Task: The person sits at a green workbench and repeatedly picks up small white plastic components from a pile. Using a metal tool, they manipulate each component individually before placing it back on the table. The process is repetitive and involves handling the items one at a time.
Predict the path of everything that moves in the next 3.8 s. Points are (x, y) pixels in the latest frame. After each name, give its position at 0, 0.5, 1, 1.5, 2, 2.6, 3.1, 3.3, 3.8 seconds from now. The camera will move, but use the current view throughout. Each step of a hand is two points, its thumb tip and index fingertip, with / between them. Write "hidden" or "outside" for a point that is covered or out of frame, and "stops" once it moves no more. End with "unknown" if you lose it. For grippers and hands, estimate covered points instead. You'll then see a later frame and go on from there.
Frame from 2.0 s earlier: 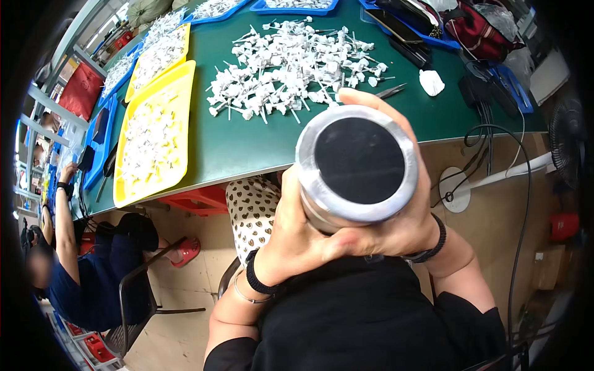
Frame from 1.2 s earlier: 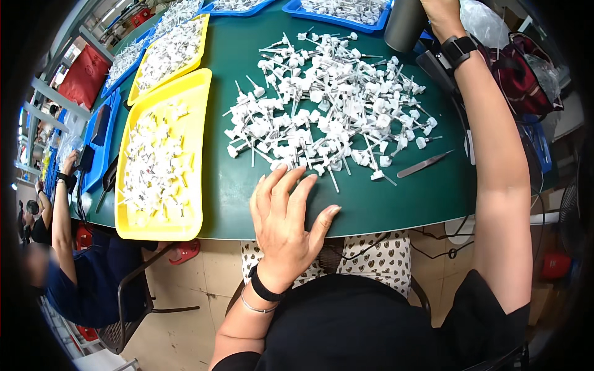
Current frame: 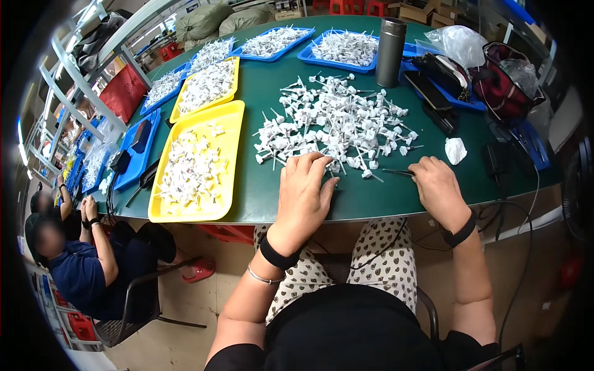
metal tweezers: (405, 173) (417, 172) (443, 217) (410, 218) (396, 215) (365, 260) stops
white plastic component with stem: (373, 164) (373, 164) (375, 165) (344, 252) (340, 257) (335, 262) stops
left hand: (331, 181)/(330, 160) (354, 175)/(364, 167) (370, 169)/(369, 162) (346, 262)/(347, 251) (341, 263)/(343, 255) stops
right hand: (422, 178)/(416, 175) (425, 177)/(428, 175) (455, 206)/(441, 194) (402, 217)/(403, 199) (381, 213)/(382, 202) (345, 263)/(345, 253) stops

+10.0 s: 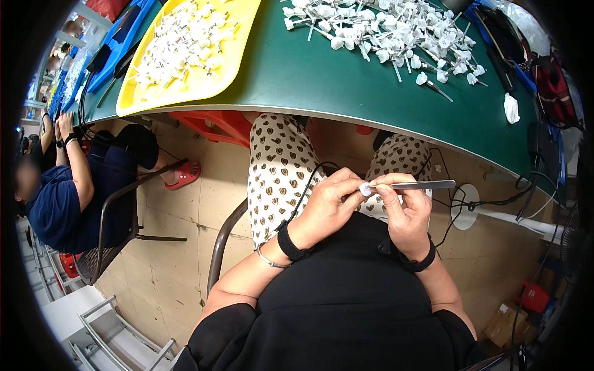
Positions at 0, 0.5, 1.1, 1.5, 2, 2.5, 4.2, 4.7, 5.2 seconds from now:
metal tweezers: (412, 185) (407, 192) (414, 190) (414, 188) (415, 187) (416, 186) (412, 196) (419, 187) (416, 202)
right hand: (379, 185)/(378, 183) (373, 189)/(373, 187) (380, 188)/(379, 181) (381, 186)/(379, 182) (383, 185)/(379, 181) (382, 185)/(380, 183) (377, 189)/(377, 184) (388, 187)/(385, 181) (378, 197)/(381, 188)

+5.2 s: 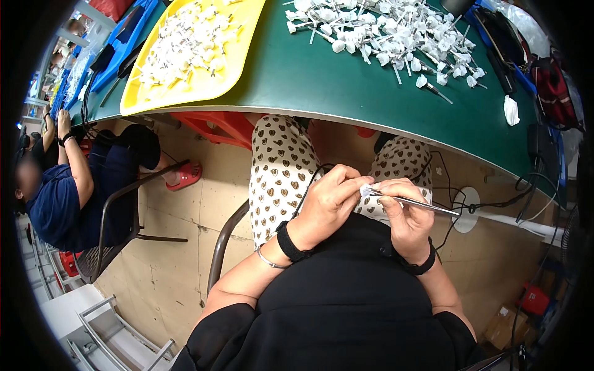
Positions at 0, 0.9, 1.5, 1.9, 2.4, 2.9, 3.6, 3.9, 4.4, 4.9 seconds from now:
metal tweezers: (416, 203) (445, 196) (481, 189) (491, 188) (431, 188) (418, 189) stops
white plastic component with stem: (367, 190) (207, 61) hidden hidden hidden hidden hidden hidden hidden hidden
white plastic component with stem: (423, 83) (423, 83) (428, 87) (448, 102) (374, 185) (367, 187) stops
left hand: (360, 191)/(370, 179) (225, 68)/(209, 35) (413, 96)/(421, 83) (444, 128)/(451, 106) (376, 195)/(375, 179) (368, 192)/(370, 184) stops
right hand: (378, 198)/(381, 189) (409, 190)/(417, 176) (457, 180)/(461, 166) (478, 182)/(474, 166) (404, 188)/(405, 172) (388, 188)/(387, 176) (389, 182)/(386, 176) (389, 183)/(386, 176) (385, 183)/(382, 181) (385, 186)/(382, 182)

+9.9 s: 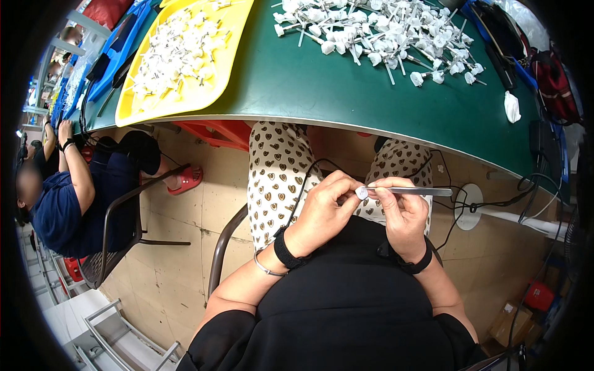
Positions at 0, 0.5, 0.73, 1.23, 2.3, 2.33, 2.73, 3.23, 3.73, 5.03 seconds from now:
metal tweezers: (410, 190) (409, 195) (406, 195) (432, 192) (450, 197) (450, 197) (453, 196) (459, 197) (465, 196) (416, 187)
white plastic component with stem: (361, 192) (362, 193) (360, 194) (327, 184) hidden hidden hidden hidden hidden hidden
white plastic component with stem: (437, 77) (437, 77) (437, 77) (437, 77) (437, 77) (437, 77) (437, 77) (429, 114) (414, 163) (368, 188)
left hand: (358, 194)/(360, 191) (361, 194)/(362, 190) (360, 196)/(361, 191) (325, 179)/(328, 166) unknown
right hand: (377, 189)/(375, 186) (376, 191)/(375, 187) (375, 194)/(374, 189) (398, 188)/(402, 178) (414, 193)/(423, 181) (416, 193)/(424, 182) (420, 191)/(428, 180) (425, 190)/(433, 180) (439, 192)/(440, 177) (382, 187)/(385, 179)

